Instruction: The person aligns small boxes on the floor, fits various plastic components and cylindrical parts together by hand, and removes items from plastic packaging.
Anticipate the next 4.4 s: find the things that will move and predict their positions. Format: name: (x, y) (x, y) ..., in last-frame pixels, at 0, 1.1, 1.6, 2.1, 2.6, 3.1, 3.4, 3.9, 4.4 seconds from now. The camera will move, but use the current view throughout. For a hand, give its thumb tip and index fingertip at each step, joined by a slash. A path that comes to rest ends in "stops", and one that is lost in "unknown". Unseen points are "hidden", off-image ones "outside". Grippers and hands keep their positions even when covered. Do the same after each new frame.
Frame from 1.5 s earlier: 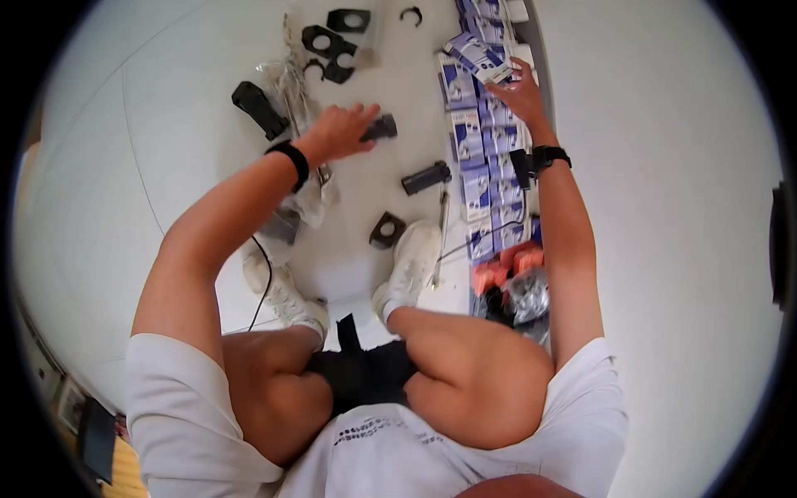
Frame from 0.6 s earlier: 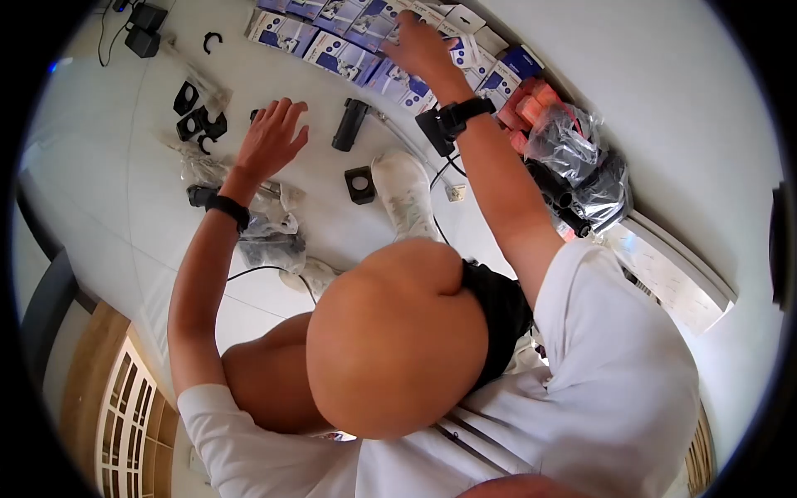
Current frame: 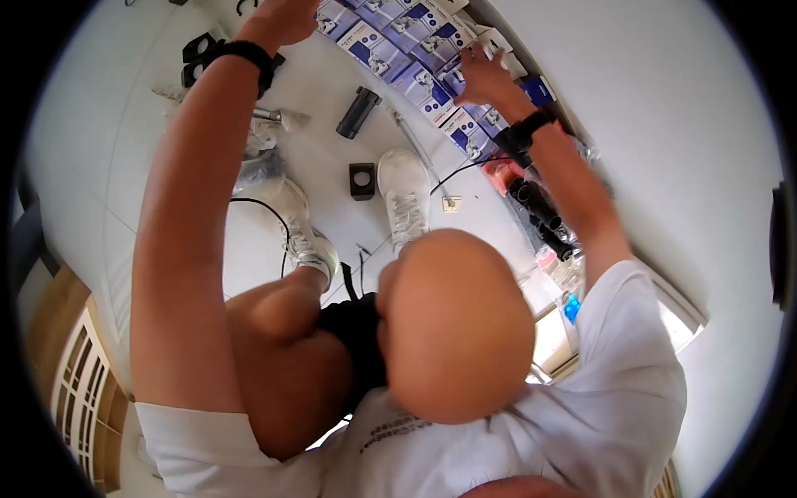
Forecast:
small blue and white box: hidden hidden (475, 45) (499, 113) (500, 116) (515, 111) (524, 108) stops
left hand: (312, 13)/outside (335, 11)/outside (355, 76)/(384, 60) (321, 35)/(350, 5) (314, 25)/outside (311, 23)/(343, 3) outside outside outside
right hand: (460, 106)/(460, 53) (484, 94)/(474, 52) (487, 49)/(488, 23) (508, 101)/(519, 82) (503, 138)/(494, 102) (431, 87)/(428, 67) (387, 58)/(375, 32) (372, 77)/(368, 33) unknown

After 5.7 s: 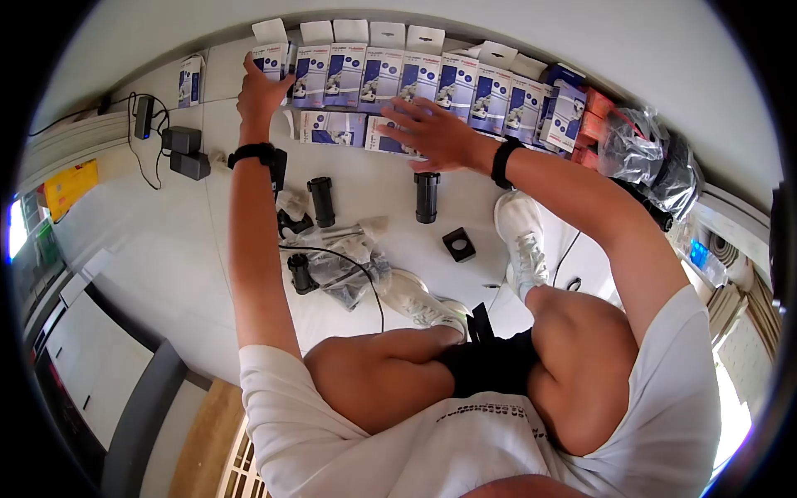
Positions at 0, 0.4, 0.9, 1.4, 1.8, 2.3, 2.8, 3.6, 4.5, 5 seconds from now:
small blue and white box: (268, 65) (254, 72) (530, 108) (529, 104) (545, 107) (548, 106) stops
small blue and white box: (310, 76) (310, 76) (310, 76) (310, 76) (310, 76) (310, 76) (310, 74) (293, 69) (340, 60) (363, 79)
left hand: (292, 77)/(247, 55) (277, 86)/(231, 68) (535, 142)/(499, 78) (536, 151)/(523, 81) (520, 140)/(543, 107) (522, 143)/(544, 112) (323, 89)/(289, 79) (310, 93)/(275, 78) (358, 83)/(314, 59) (376, 102)/(334, 72)
right hand: (412, 163)/(383, 127) (441, 189)/(427, 168) (564, 118)/(567, 101) (555, 147)/(567, 89) (536, 147)/(559, 81) (559, 140)/(569, 79) (461, 130)/(456, 105) (461, 157)/(442, 131) (465, 162)/(442, 130) (433, 160)/(436, 122)

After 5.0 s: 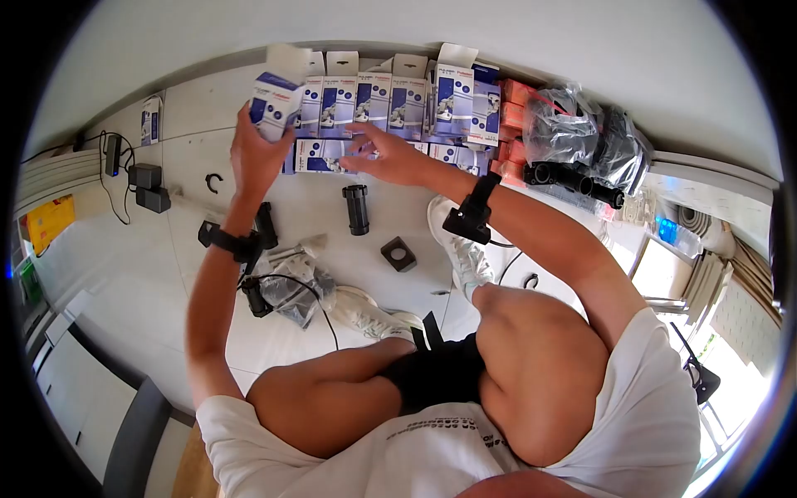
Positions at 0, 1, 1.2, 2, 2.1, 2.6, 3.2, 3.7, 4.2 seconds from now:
small blue and white box: (274, 106) (484, 111) (482, 107) (486, 116) stops
small blue and white box: (310, 106) (310, 106) (310, 106) (307, 103) (305, 103) (297, 97) (411, 105) stops
left hand: (292, 126)/(256, 104) (425, 119)/(386, 81) (420, 129)/(389, 85) (324, 108)/(284, 82) (324, 113)/(284, 84) (304, 119)/(278, 82) (425, 129)/(392, 87) (398, 144)/(381, 91) (350, 110)/(323, 78)
right hand: (342, 169)/(348, 136) (483, 115)/(510, 85) (469, 130)/(494, 87) (421, 135)/(415, 94) (412, 141)/(401, 96) (412, 137)/(390, 104) (434, 122)/(421, 91) (417, 142)/(404, 101) (404, 131)/(381, 112)

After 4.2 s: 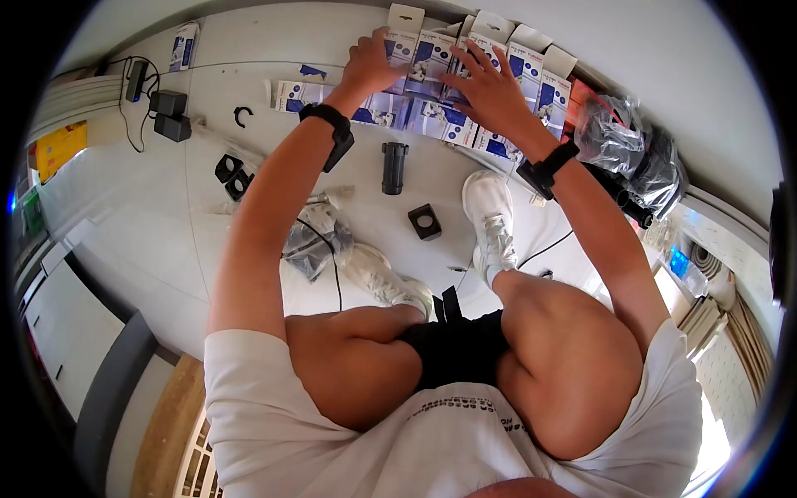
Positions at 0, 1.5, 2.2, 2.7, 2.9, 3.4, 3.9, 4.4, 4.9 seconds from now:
small blue and white box: (397, 56) (432, 62) (433, 61) hidden hidden hidden hidden hidden hidden
small blue and white box: (303, 97) (303, 97) (298, 72) (438, 59) (440, 50) (440, 50) (440, 50) (442, 48) (440, 60)
small blue and white box: (442, 122) (442, 122) (442, 122) (442, 122) (442, 122) (417, 102) (392, 33) stops
small blue and white box: (498, 144) (498, 144) (498, 144) (498, 144) (498, 144) (498, 144) (498, 144) (500, 147) (530, 122)
left hand: (407, 66)/(384, 28) (411, 100)/(409, 44) (273, 80)/(295, 53) (441, 45)/(460, 35) (426, 44)/(411, 8) (387, 96)/(397, 68) (387, 52)/(377, 46) (410, 93)/(441, 49) (419, 99)/(445, 62)
right hand: (462, 99)/(444, 73) (452, 163)/(436, 145) (453, 147)/(442, 117) (447, 145)/(431, 116) (444, 141)/(427, 118) (399, 130)/(433, 96) (462, 165)/(465, 147) (504, 157)/(501, 130) (515, 148)/(544, 109)

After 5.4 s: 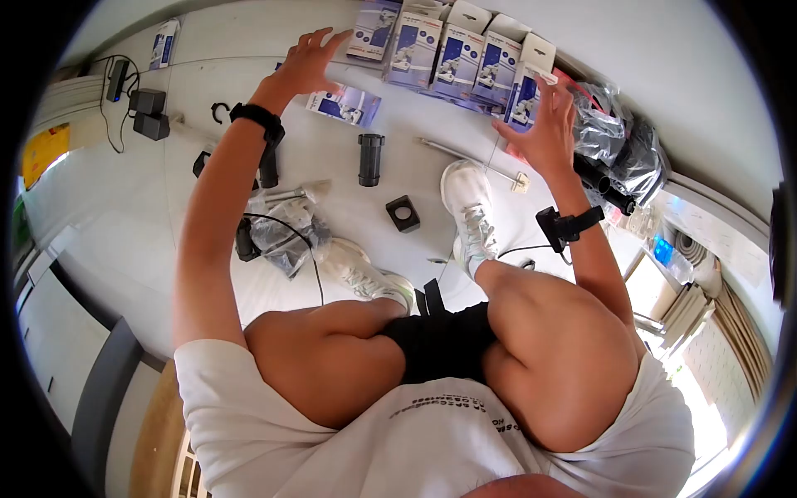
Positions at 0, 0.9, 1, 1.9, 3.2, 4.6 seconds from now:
small blue and white box: (344, 103) (367, 107) (415, 97) (495, 50) (484, 69) (484, 69)
small blue and white box: (527, 100) (523, 94) (521, 96) (529, 100) (508, 107) (508, 107)
left hand: (334, 88)/(353, 33) (327, 112)/(376, 88) (376, 70)/(437, 71) (476, 82)/(502, 33) (182, 215)/(179, 205) (177, 52)/(156, 53)
right hand: (500, 122)/(539, 77) (501, 124)/(528, 66) (498, 131)/(521, 66) (518, 136)/(533, 65) (497, 95)/(489, 19) (463, 74)/(466, 37)

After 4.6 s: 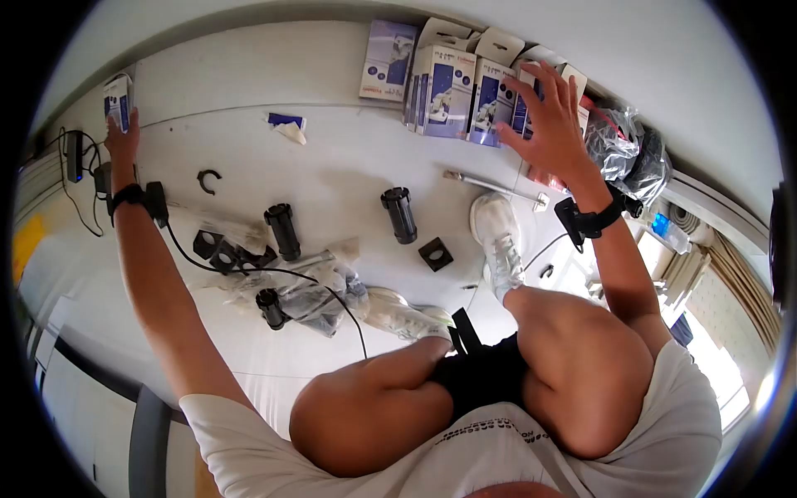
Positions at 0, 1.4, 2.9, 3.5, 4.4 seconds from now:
black plastic cylinder: (283, 232) (283, 232) (283, 232) (286, 228) (363, 72)
black plastic cylinder: (400, 215) (400, 215) (400, 215) (398, 225) (424, 189)
small blue and white box: (118, 102) (226, 130) (458, 79) stops
left hand: (134, 109)/(109, 114) (251, 159)/(210, 164) (389, 171)/(378, 133) (295, 233)/(267, 213) (380, 85)/(352, 59)
right hand: (505, 122)/(509, 80) (410, 104)/(383, 42) (487, 166)/(491, 92) (418, 223)/(401, 213) (446, 227)/(455, 175)

